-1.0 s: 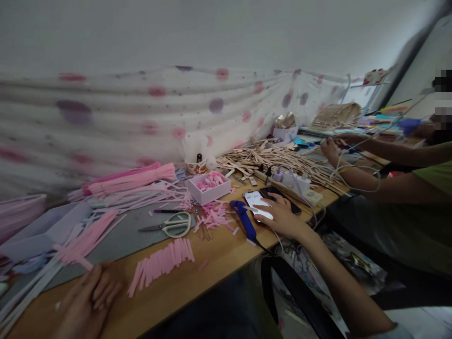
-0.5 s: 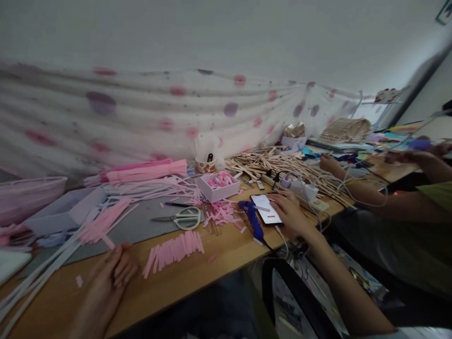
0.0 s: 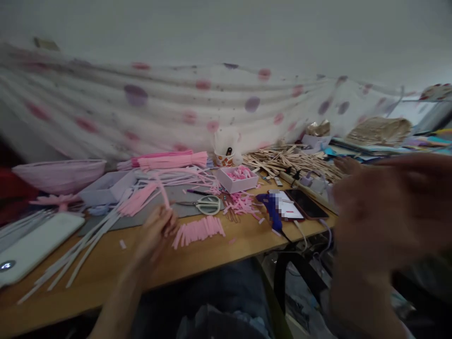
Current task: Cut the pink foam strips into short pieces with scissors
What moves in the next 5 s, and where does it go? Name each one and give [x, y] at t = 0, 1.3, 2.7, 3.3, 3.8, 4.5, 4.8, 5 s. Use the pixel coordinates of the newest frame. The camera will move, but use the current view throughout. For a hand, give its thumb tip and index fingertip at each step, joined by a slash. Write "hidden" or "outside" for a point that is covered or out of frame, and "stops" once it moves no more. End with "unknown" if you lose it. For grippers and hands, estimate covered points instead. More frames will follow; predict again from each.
long pink foam strip: [163, 193] [176, 186] [174, 186] [174, 187] [175, 187] [185, 184] stops
left hand: [175, 209]/[176, 202] [181, 202]/[183, 192] [180, 206]/[181, 198] [181, 208]/[182, 197] [181, 208]/[183, 198] [183, 205]/[180, 189] [170, 190]/[168, 184] [172, 190]/[172, 193]
right hand: [356, 172]/[343, 146] [168, 196]/[174, 198] [172, 198]/[173, 196] [171, 201]/[175, 199] [171, 201]/[177, 200] [180, 186]/[184, 188] [184, 181]/[187, 182] [185, 180]/[188, 181]

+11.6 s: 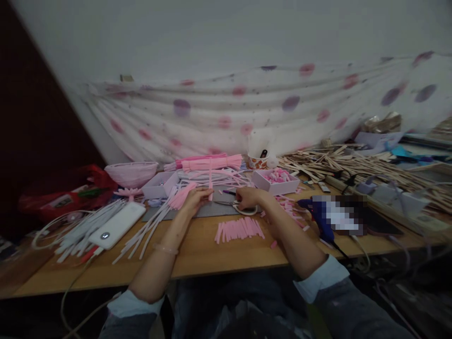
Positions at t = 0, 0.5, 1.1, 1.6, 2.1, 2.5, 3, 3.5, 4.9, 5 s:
scissors with pale handles: [238, 206] [237, 193] [224, 196] [225, 195] [224, 195] [224, 192] [235, 193] [231, 207] [217, 208] [217, 208]
long pink foam strip: [210, 181] [202, 174] [213, 179] [215, 182] [214, 182] [214, 181] hidden hidden hidden hidden
short pink foam piece: hidden hidden hidden hidden hidden hidden [213, 207] [213, 228] [216, 234] [217, 234]
left hand: [213, 191]/[212, 191] [208, 185]/[206, 187] [214, 190]/[213, 191] [213, 190]/[212, 192] [214, 190]/[212, 195] [213, 191]/[212, 193] [219, 206]/[213, 208] [223, 232]/[213, 231] [220, 247]/[218, 231] [221, 247]/[219, 229]
right hand: [240, 209]/[238, 203] [235, 192]/[239, 192] [221, 211]/[226, 190] [221, 203]/[228, 192] [219, 201]/[228, 195] [222, 197]/[228, 196] [234, 187]/[239, 185] [233, 208]/[232, 205] [225, 225]/[222, 225] [226, 224]/[222, 225]

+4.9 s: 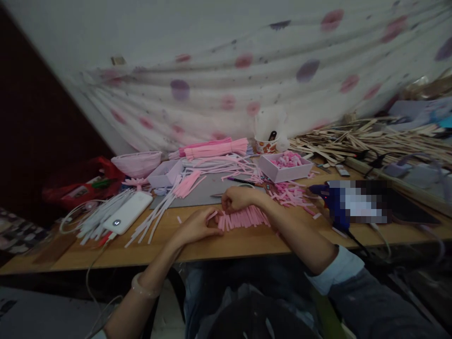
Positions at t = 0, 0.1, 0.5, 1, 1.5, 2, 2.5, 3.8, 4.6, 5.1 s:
long pink foam strip: hidden hidden hidden hidden hidden hidden [225, 164] [232, 176] [232, 179] [231, 180]
left hand: [223, 234]/[222, 218] [225, 234]/[222, 217] [228, 234]/[220, 218] [226, 231]/[219, 220] [226, 227]/[217, 219] [205, 156]/[201, 164] [208, 167]/[208, 170] [325, 288]/[327, 269] [316, 264]/[311, 263] unknown
right hand: [229, 213]/[226, 213] [230, 212]/[226, 212] [228, 210]/[224, 212] [226, 208]/[224, 211] [229, 196]/[230, 201] [229, 174]/[226, 173] [223, 160]/[225, 161] [232, 170]/[238, 175] [231, 173]/[236, 177] [230, 175]/[237, 180]

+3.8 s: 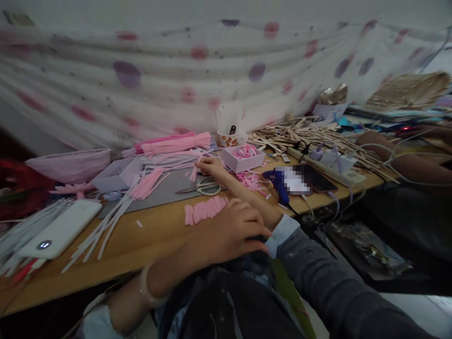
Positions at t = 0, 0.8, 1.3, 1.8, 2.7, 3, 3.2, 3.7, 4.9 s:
left hand: [271, 251]/[273, 236] [265, 234]/[263, 234] unknown

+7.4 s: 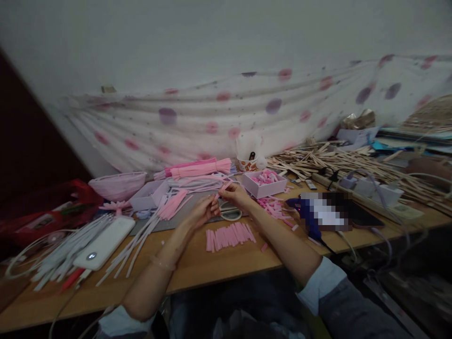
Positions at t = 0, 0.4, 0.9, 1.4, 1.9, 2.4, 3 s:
left hand: [216, 194]/[213, 206] [215, 193]/[212, 203] [218, 195]/[214, 203] [222, 201]/[220, 207] [221, 202]/[219, 206] [217, 202]/[219, 200] [218, 198]/[220, 204]

